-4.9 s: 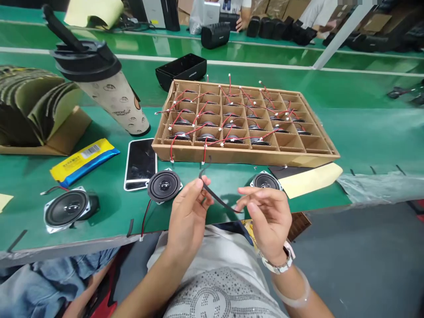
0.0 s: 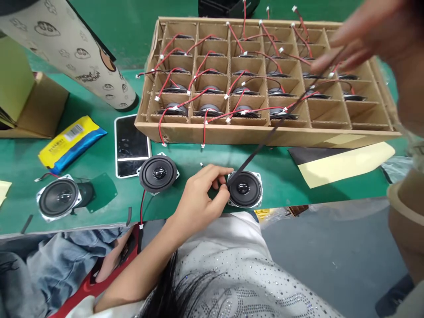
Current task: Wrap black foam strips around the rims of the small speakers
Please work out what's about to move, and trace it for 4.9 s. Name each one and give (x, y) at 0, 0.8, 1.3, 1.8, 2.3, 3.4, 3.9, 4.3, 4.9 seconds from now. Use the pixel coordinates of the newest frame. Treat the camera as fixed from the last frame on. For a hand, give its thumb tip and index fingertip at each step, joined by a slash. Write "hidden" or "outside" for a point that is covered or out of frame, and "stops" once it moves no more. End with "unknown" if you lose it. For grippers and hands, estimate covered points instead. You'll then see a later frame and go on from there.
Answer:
small black speaker: (244, 188) (239, 196) (235, 200) (236, 200) (235, 200) (232, 198) (231, 199) (229, 199) (223, 200)
black foam strip: (282, 121) (206, 141) (180, 181) (181, 188) (172, 197) (198, 174) (197, 175) (190, 184) (176, 195)
left hand: (223, 185)/(234, 175) (234, 217)/(232, 180) (226, 219)/(234, 204) (226, 222)/(234, 188) (227, 221)/(231, 183) (221, 215)/(221, 184) (218, 206)/(219, 188) (218, 211)/(212, 199) (215, 220)/(220, 181)

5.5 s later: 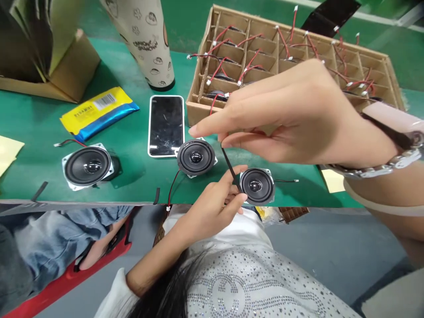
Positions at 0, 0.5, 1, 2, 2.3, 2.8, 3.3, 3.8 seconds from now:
small black speaker: (256, 185) (255, 185) (252, 186) (252, 195) (255, 199) (254, 200) (260, 198) (257, 201)
black foam strip: (229, 166) (235, 166) (233, 181) (230, 188) (232, 195) (233, 196) hidden hidden
left hand: (246, 196)/(249, 170) (244, 187)/(244, 172) (241, 197)/(230, 189) (242, 203)/(237, 191) (247, 204)/(233, 192) (246, 202)/(231, 192) unknown
right hand: (225, 137)/(197, 139) (252, 128)/(212, 134) (239, 150)/(204, 159) (244, 165)/(201, 178) (241, 173)/(206, 188) (242, 182)/(230, 194) (248, 187)/(257, 183) (242, 188)/(250, 191)

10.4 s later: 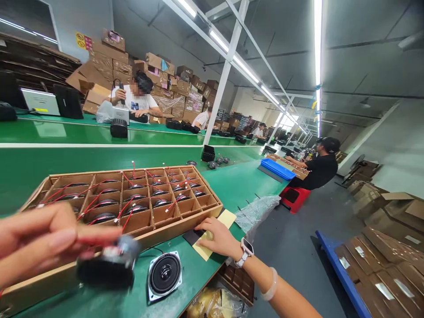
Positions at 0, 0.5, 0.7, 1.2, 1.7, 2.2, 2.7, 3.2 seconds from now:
black foam strip: hidden hidden hidden hidden (282, 204) (303, 254) (270, 275) (236, 252)
yellow backing sheet with black foam strips: (211, 235) (211, 233) (216, 228) (213, 233) (215, 235) (224, 274) (238, 249) (232, 231)
right hand: (195, 242)/(198, 231) (190, 245)/(195, 237) (191, 242)/(193, 242) (213, 231)/(214, 234) (301, 202)/(292, 203) (315, 231)/(284, 231) (289, 253)/(244, 261) (239, 231)/(211, 239)

